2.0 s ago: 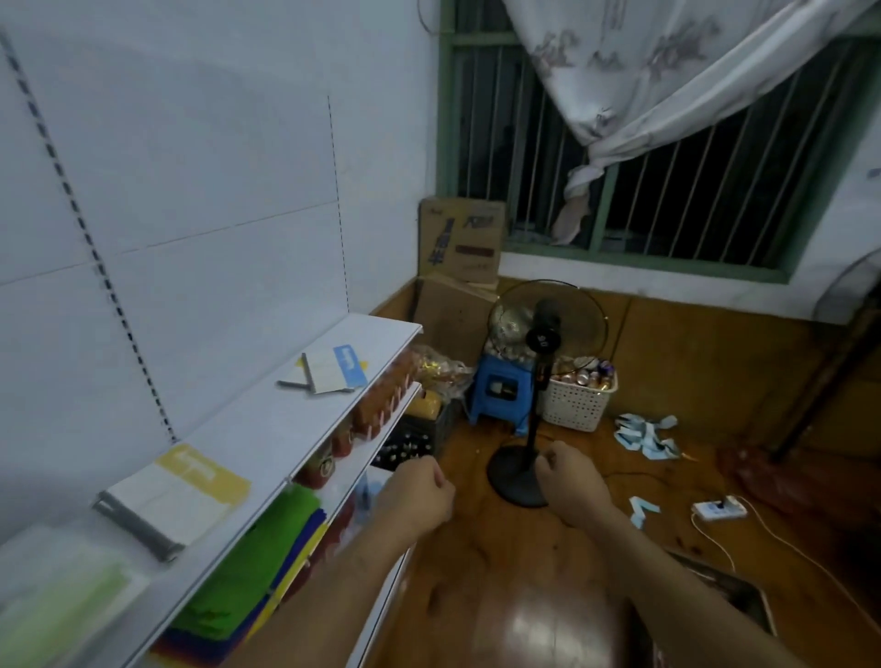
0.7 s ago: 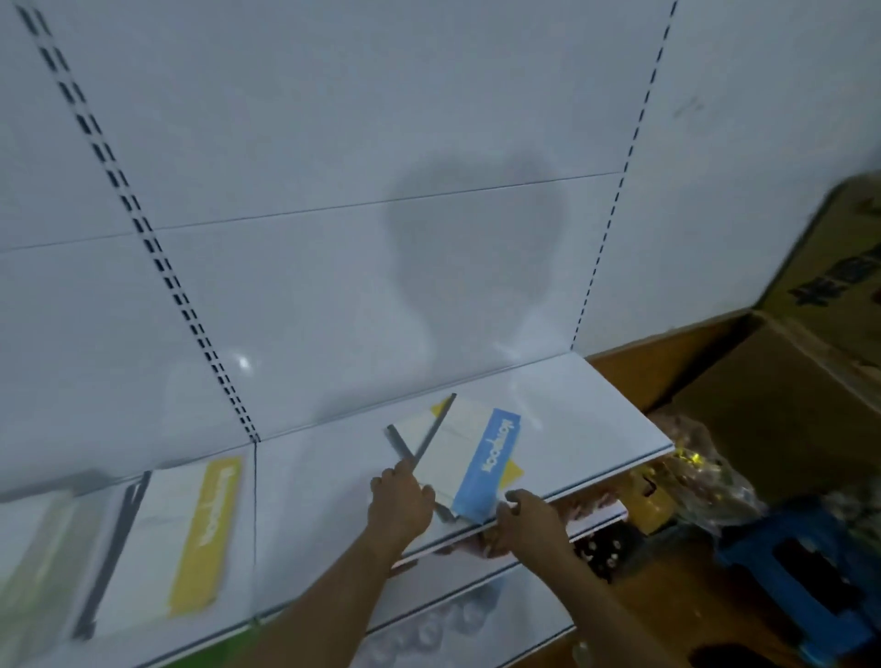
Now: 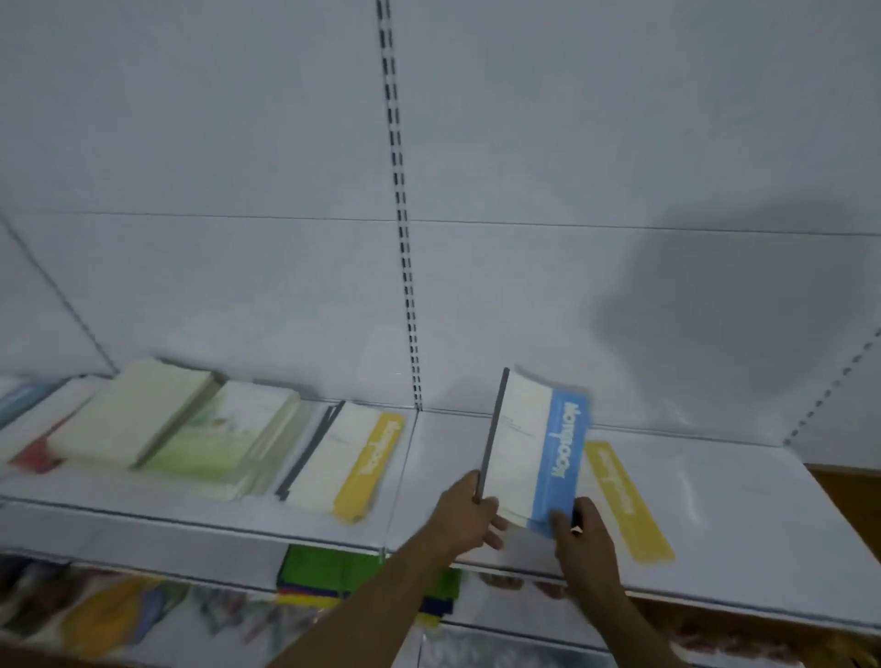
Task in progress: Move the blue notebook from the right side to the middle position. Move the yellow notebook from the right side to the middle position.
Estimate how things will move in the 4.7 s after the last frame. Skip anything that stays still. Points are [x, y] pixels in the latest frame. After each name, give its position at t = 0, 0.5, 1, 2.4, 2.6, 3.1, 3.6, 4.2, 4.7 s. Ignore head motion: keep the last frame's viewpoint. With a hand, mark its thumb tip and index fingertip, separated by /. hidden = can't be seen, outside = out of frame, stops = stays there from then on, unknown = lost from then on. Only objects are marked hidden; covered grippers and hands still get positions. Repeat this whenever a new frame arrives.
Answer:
blue and white notebook: [534, 452] [201, 451] outside outside outside outside stops
left hand: [494, 500]/[500, 495] [138, 511]/[146, 496] outside outside outside outside outside outside outside
right hand: [551, 508]/[557, 521] [237, 498]/[239, 493] outside outside outside outside outside outside outside

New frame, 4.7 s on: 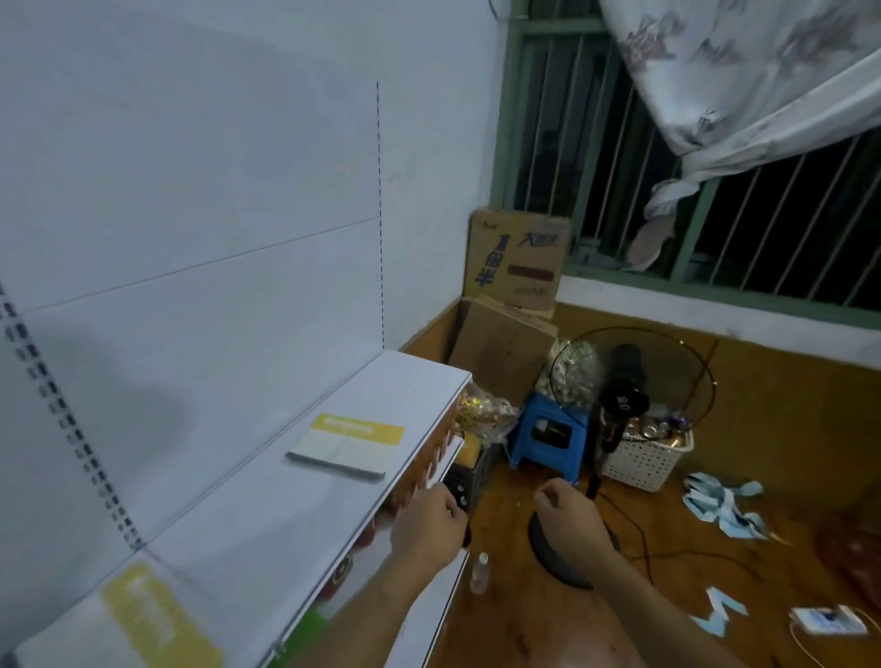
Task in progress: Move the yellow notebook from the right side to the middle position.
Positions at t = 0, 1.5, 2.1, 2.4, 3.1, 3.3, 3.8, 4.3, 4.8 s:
yellow and white notebook: [347, 443] [357, 462] [163, 636] [132, 661] [126, 665] outside hidden hidden hidden
stack of yellow and white notebooks: [117, 627] [117, 627] [117, 627] [117, 627] outside outside outside [102, 619] [106, 621]
left hand: [457, 500]/[456, 507] [351, 486]/[339, 488] outside outside outside outside outside [89, 643]/[27, 638] [67, 641]/[17, 634]
right hand: [536, 492]/[533, 503] [372, 441]/[380, 445] [206, 594]/[208, 580] [166, 628]/[177, 604] [149, 641]/[164, 601] [140, 644]/[166, 596] [147, 648]/[165, 608] [129, 598]/[148, 559] [149, 593]/[138, 564]

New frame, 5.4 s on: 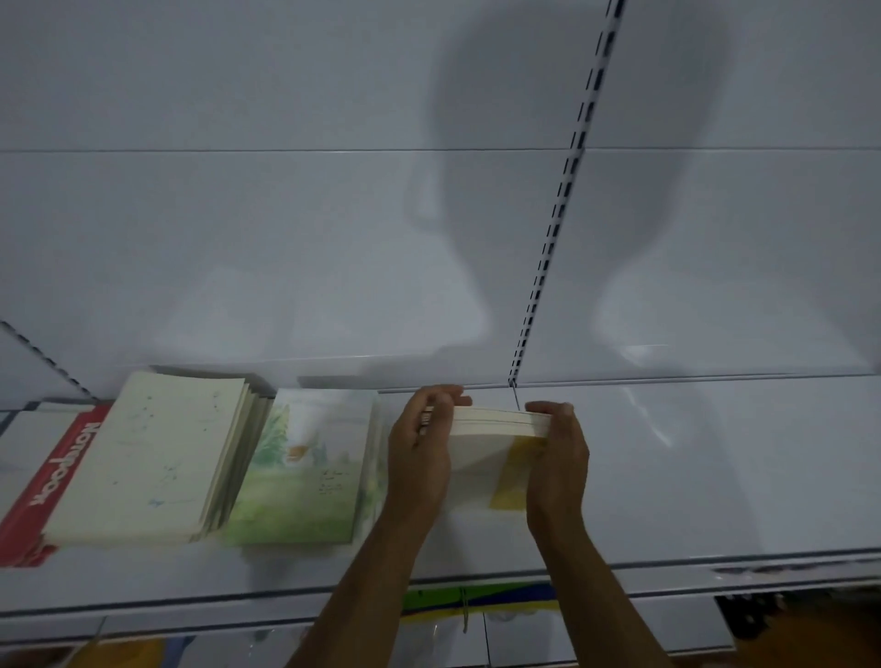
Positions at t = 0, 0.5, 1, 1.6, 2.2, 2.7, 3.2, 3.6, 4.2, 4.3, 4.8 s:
stack of yellow and white notebooks: [490, 457] [497, 463] [494, 475] [488, 477] [492, 482] [498, 470] [500, 461] [509, 467] [507, 469] [508, 470] [501, 474]
left hand: [440, 396]/[463, 395] [443, 407]/[475, 410] [443, 418]/[466, 447] [412, 424]/[465, 433] [414, 463]/[458, 460] [421, 466]/[458, 465] [424, 442]/[435, 464] [467, 455]/[459, 462] [471, 451]/[456, 468] [473, 448]/[459, 469] [481, 459]/[464, 467]
right hand: [559, 405]/[526, 412] [556, 409]/[534, 436] [561, 410]/[542, 450] [563, 422]/[533, 455] [540, 471]/[520, 482] [543, 475]/[519, 479] [557, 450]/[550, 469] [556, 461]/[561, 475] [551, 459]/[558, 477] [552, 459]/[557, 478] [558, 454]/[549, 483]

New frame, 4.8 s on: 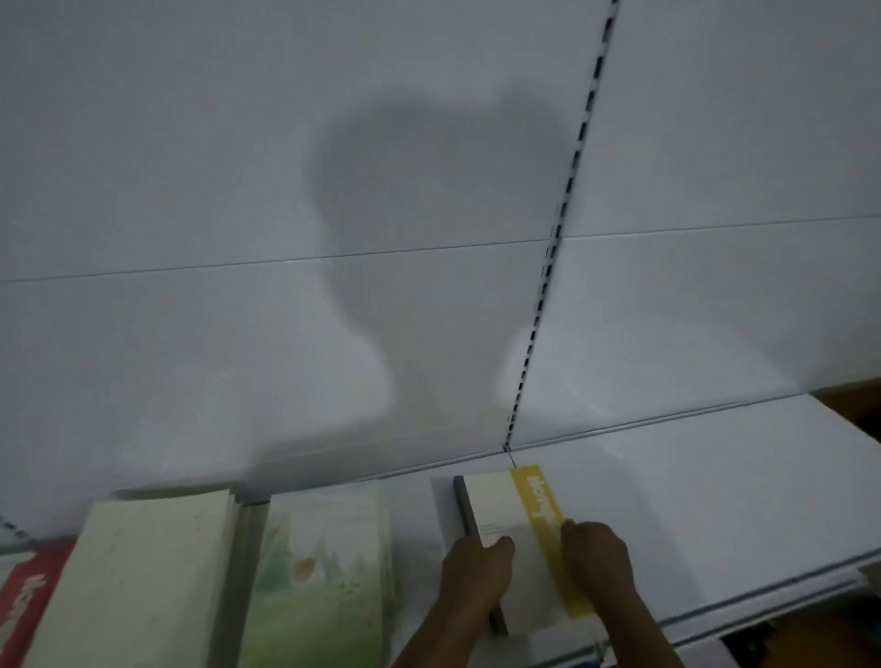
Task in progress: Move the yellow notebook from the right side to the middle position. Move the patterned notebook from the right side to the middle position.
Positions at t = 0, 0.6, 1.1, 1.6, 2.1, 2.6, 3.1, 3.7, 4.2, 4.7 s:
stack of green patterned notebooks: [317, 581] [317, 581] [317, 581] [317, 581] [317, 581] [317, 581] [317, 581] [327, 586] [334, 591] [348, 546]
left hand: [502, 537]/[485, 549] [498, 551]/[482, 570] [509, 565]/[499, 583] [508, 565]/[500, 583] [504, 547]/[496, 571] [493, 532]/[489, 543] [482, 522]/[476, 544] [304, 541]/[295, 562] [323, 537]/[317, 546] [331, 545]/[318, 499]
right hand: [573, 517]/[568, 549] [578, 534]/[582, 555] [583, 538]/[600, 563] [580, 542]/[582, 563] [575, 529]/[590, 559] [555, 502]/[564, 520] [546, 484]/[551, 488] [339, 548]/[379, 525] [338, 566]/[378, 551] [346, 537]/[371, 486]

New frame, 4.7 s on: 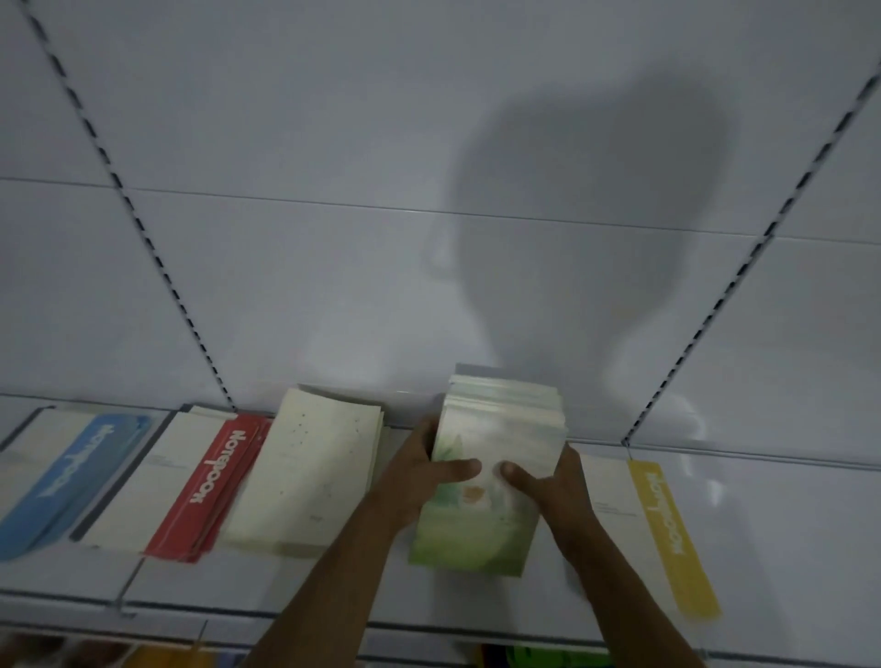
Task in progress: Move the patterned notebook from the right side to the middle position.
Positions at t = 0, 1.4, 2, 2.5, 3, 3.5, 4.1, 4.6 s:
stack of green patterned notebooks: [489, 478] [514, 514] [507, 515] [511, 517] [511, 523] [516, 522] [516, 519] [505, 516]
left hand: [482, 471]/[465, 433] [497, 545]/[439, 444] [412, 460]/[445, 445] [451, 462]/[476, 457] [444, 472]/[472, 479] [453, 483]/[480, 486] [453, 481]/[478, 487] [433, 491]/[461, 497]
right hand: [497, 468]/[513, 434] [513, 546]/[540, 499] [590, 508]/[553, 485] [590, 495]/[561, 467] [552, 518]/[546, 508] [555, 525]/[543, 518] [552, 525]/[540, 515] [443, 529]/[440, 517]

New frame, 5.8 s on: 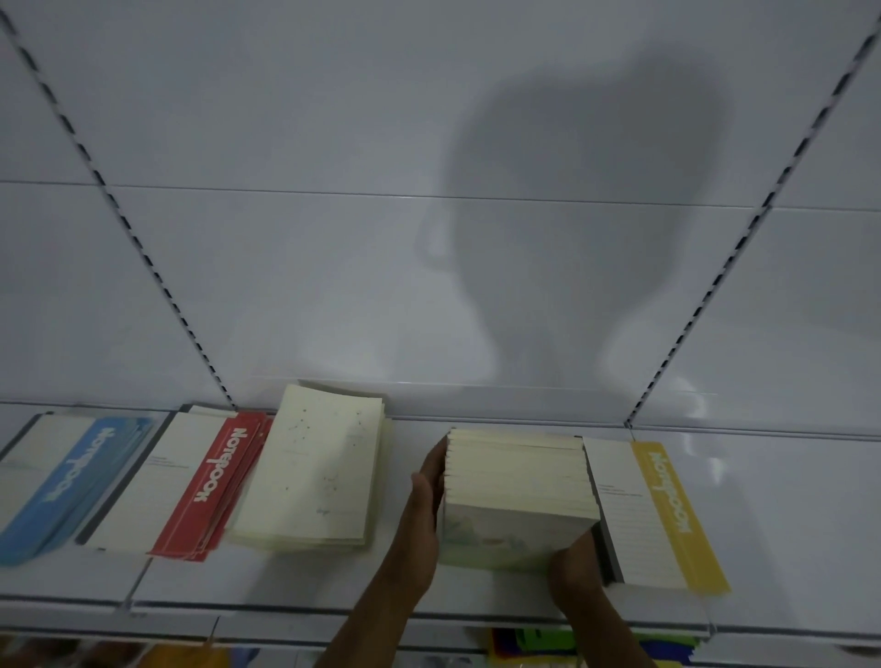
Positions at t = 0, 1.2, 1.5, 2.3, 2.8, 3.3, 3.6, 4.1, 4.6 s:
stack of green patterned notebooks: [516, 500] [517, 498] [515, 497] [512, 489] [509, 486] [508, 485] [507, 485] [512, 479] [504, 500]
left hand: [430, 460]/[446, 431] [464, 487]/[459, 431] [453, 468]/[445, 413] [444, 434]/[471, 422] [495, 532]/[462, 445] [498, 532]/[463, 447] [496, 530]/[464, 450] [505, 500]/[476, 437] [504, 463]/[481, 483]
right hand: [551, 508]/[544, 497] [588, 472]/[556, 458] [583, 476]/[556, 456] [582, 462]/[554, 447] [588, 455]/[556, 434] [558, 496]/[542, 477] [545, 494]/[543, 467] [555, 453]/[551, 433] [517, 451]/[520, 482]

